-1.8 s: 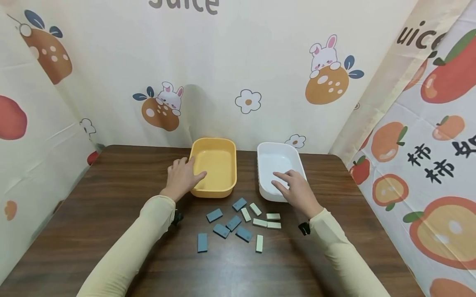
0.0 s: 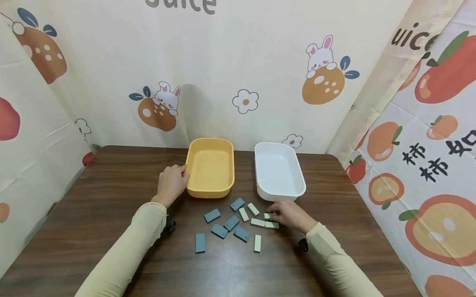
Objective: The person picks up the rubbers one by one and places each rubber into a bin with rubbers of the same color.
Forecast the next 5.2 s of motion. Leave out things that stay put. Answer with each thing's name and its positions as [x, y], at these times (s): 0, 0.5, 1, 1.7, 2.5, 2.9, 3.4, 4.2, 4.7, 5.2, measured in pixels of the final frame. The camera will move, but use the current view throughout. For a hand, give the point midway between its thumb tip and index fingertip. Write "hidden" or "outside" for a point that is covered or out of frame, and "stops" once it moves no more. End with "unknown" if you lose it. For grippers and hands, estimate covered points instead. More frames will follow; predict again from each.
pale green rubber: [269, 216] [269, 214] [276, 198] [278, 185] [274, 186] stops
right hand: [270, 217] [271, 216] [277, 203] [279, 187] [275, 187] [274, 188] [281, 180] [303, 179] [305, 184] [304, 184]

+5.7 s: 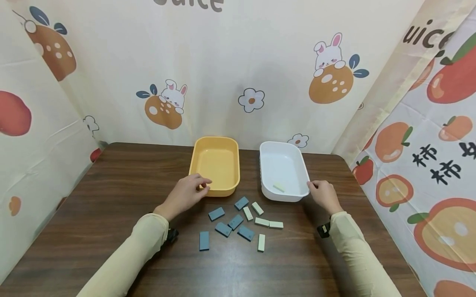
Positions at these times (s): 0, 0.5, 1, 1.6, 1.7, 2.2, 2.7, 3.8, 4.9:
blue rubber: [216, 214] [216, 214] [216, 214] [218, 214] [218, 214] [218, 214] [218, 212] [215, 193] [210, 179]
left hand: [209, 187] [217, 201] [219, 211] [219, 214] [219, 215] [220, 217] [220, 216] [220, 195] [213, 181]

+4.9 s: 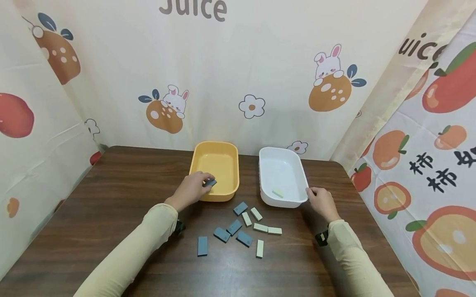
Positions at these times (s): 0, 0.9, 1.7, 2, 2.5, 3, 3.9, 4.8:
left hand: [212, 185] [215, 185] [215, 179] [214, 178] [206, 178] [196, 176] [189, 177] [189, 177]
right hand: [309, 190] [309, 191] [309, 191] [309, 191] [309, 191] [309, 190] [312, 189] [299, 193]

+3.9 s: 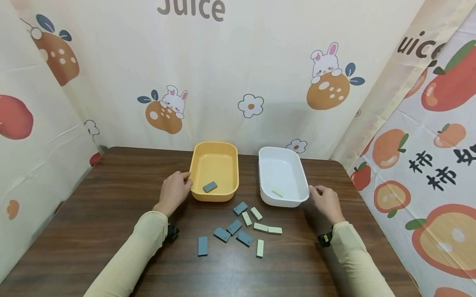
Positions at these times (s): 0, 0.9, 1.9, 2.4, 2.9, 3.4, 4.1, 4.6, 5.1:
pale green rubber: [275, 230] [275, 230] [275, 230] [273, 230] [272, 230] [274, 223] [274, 204] [277, 193] [284, 188]
right hand: [312, 188] [298, 193] [275, 221] [272, 231] [274, 233] [275, 226] [276, 208] [278, 195] [285, 189]

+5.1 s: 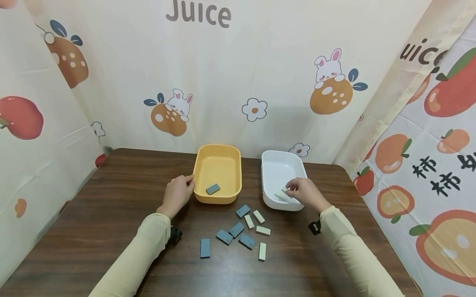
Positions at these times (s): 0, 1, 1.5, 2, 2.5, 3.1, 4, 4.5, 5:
left hand: [193, 179] [193, 179] [193, 179] [193, 179] [193, 179] [193, 179] [192, 178] [195, 182] [202, 194]
right hand: [288, 192] [291, 191] [289, 195] [289, 189] [301, 184] [312, 187] [312, 194] stops

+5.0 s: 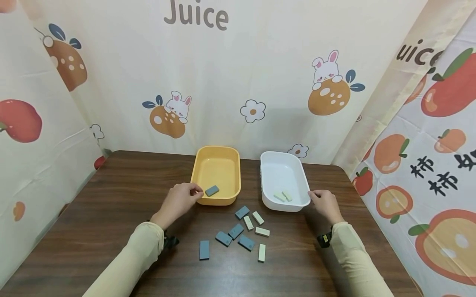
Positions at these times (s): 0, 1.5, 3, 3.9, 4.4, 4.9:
blue rubber: [205, 250] [204, 252] [209, 226] [208, 197] [208, 186] [209, 181]
left hand: [201, 195] [210, 247] [210, 231] [211, 199] [211, 187] [211, 182]

